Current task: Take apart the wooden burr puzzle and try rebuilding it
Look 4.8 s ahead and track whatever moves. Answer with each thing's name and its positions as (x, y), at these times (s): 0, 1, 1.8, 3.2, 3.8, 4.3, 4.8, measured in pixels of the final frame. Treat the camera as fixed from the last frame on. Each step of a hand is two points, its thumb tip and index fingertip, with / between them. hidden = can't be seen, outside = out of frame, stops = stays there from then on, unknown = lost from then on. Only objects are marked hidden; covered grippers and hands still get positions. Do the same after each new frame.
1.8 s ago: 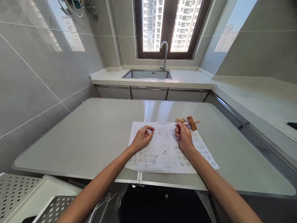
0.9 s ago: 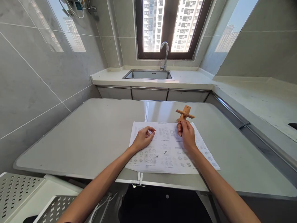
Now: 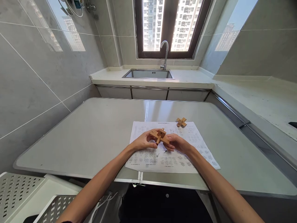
flat-slat wooden cross puzzle: (160, 137) (157, 136) (157, 137) (155, 130) (159, 133) stops
left hand: (157, 149)/(164, 131) (161, 145)/(157, 131) (161, 148)/(158, 132) (152, 128)/(161, 132) (159, 139)/(162, 137) stops
right hand: (166, 139)/(171, 145) (162, 132)/(161, 135) (163, 132)/(162, 134) (165, 132)/(164, 132) (159, 140)/(156, 129) stops

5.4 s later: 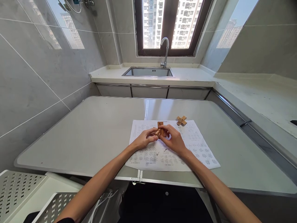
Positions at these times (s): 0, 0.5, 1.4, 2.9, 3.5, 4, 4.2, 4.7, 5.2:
flat-slat wooden cross puzzle: (160, 130) (160, 130) (160, 130) (156, 131) (156, 132) (157, 132) (157, 132) (156, 134) (154, 134)
left hand: (159, 138)/(163, 132) (158, 133)/(159, 138) (158, 132)/(158, 139) (155, 128)/(154, 135) (151, 130)/(148, 135) (152, 131)/(149, 131) (156, 135)/(154, 129) (160, 143)/(157, 127) (158, 140)/(157, 129)
right hand: (161, 134)/(159, 128) (162, 134)/(160, 129) (162, 134)/(160, 126) (169, 128)/(168, 122) (165, 131)/(164, 125) (167, 130)/(166, 125) (166, 131)/(165, 126) (164, 133)/(161, 128) (162, 136)/(158, 130)

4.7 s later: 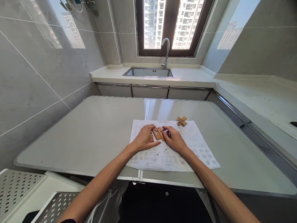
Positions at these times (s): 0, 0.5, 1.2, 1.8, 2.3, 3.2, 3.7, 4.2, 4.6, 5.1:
flat-slat wooden cross puzzle: (156, 134) (155, 134) (147, 128) (139, 125) stops
small chunky wooden burr puzzle: (181, 121) (181, 121) (181, 121) (181, 121) (181, 121) (181, 121) (181, 121) (168, 122) (158, 131) (159, 136)
left hand: (160, 143)/(157, 127) (158, 140)/(157, 129) (151, 131)/(148, 123) (150, 129)/(150, 123) (155, 137)/(156, 137) (155, 138)/(156, 138) (155, 138)/(156, 138) (156, 136)/(156, 136) (160, 139)/(160, 126) (161, 146)/(163, 131)
right hand: (164, 133)/(161, 128) (162, 136)/(158, 130) (161, 137)/(157, 130) (161, 137)/(157, 133) (163, 135)/(160, 133) (172, 129)/(178, 118) (175, 127)/(181, 117) (171, 125)/(169, 124) (164, 131)/(164, 132) (160, 142)/(159, 144)

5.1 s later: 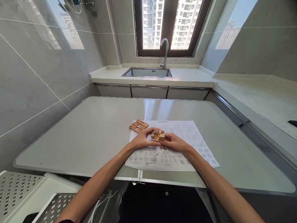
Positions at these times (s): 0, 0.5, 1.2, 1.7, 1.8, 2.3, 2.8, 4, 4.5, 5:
left hand: (160, 146)/(163, 131) (162, 144)/(159, 132) (161, 138)/(160, 130) (161, 138)/(160, 128) (161, 138)/(160, 128) (160, 137)/(159, 127) (160, 136)/(158, 125) (160, 138)/(157, 126) (161, 137)/(158, 126) (161, 137)/(161, 133)
right hand: (159, 142)/(159, 144) (159, 139)/(160, 139) (162, 135)/(163, 133) (162, 131)/(159, 129) (162, 131)/(159, 129) (162, 132)/(161, 129) (163, 131)/(162, 128) (163, 131)/(160, 129) stops

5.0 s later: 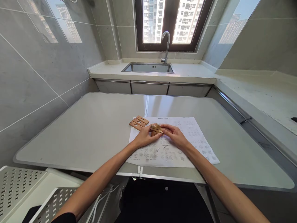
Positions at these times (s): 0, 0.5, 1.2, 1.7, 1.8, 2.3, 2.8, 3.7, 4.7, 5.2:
left hand: (161, 134)/(161, 129) (161, 132)/(161, 122) (158, 127)/(161, 120) (150, 118)/(155, 118) (150, 118)/(155, 120) (155, 122)/(160, 124) (160, 133)/(162, 123) (160, 133)/(162, 126) (154, 125)/(154, 118) (152, 126)/(151, 122)
right hand: (162, 130)/(159, 126) (162, 128)/(158, 125) (160, 134)/(158, 125) (159, 137)/(159, 128) (159, 138)/(158, 129) (157, 135)/(157, 131) (159, 132)/(157, 131) (161, 130)/(161, 136) (165, 127)/(161, 135) (167, 126)/(169, 131)

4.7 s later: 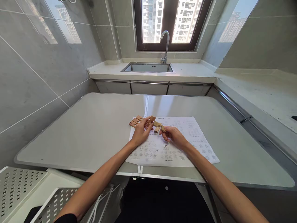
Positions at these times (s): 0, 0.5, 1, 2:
small chunky wooden burr puzzle: (155, 125) (156, 126) (156, 130) (150, 129)
left hand: (153, 124)/(154, 118) (152, 126)/(151, 121) (155, 131)/(153, 124) (158, 133)/(154, 124)
right hand: (164, 127)/(161, 135) (167, 126)/(169, 131) (163, 131)/(166, 132) (160, 133)/(159, 137)

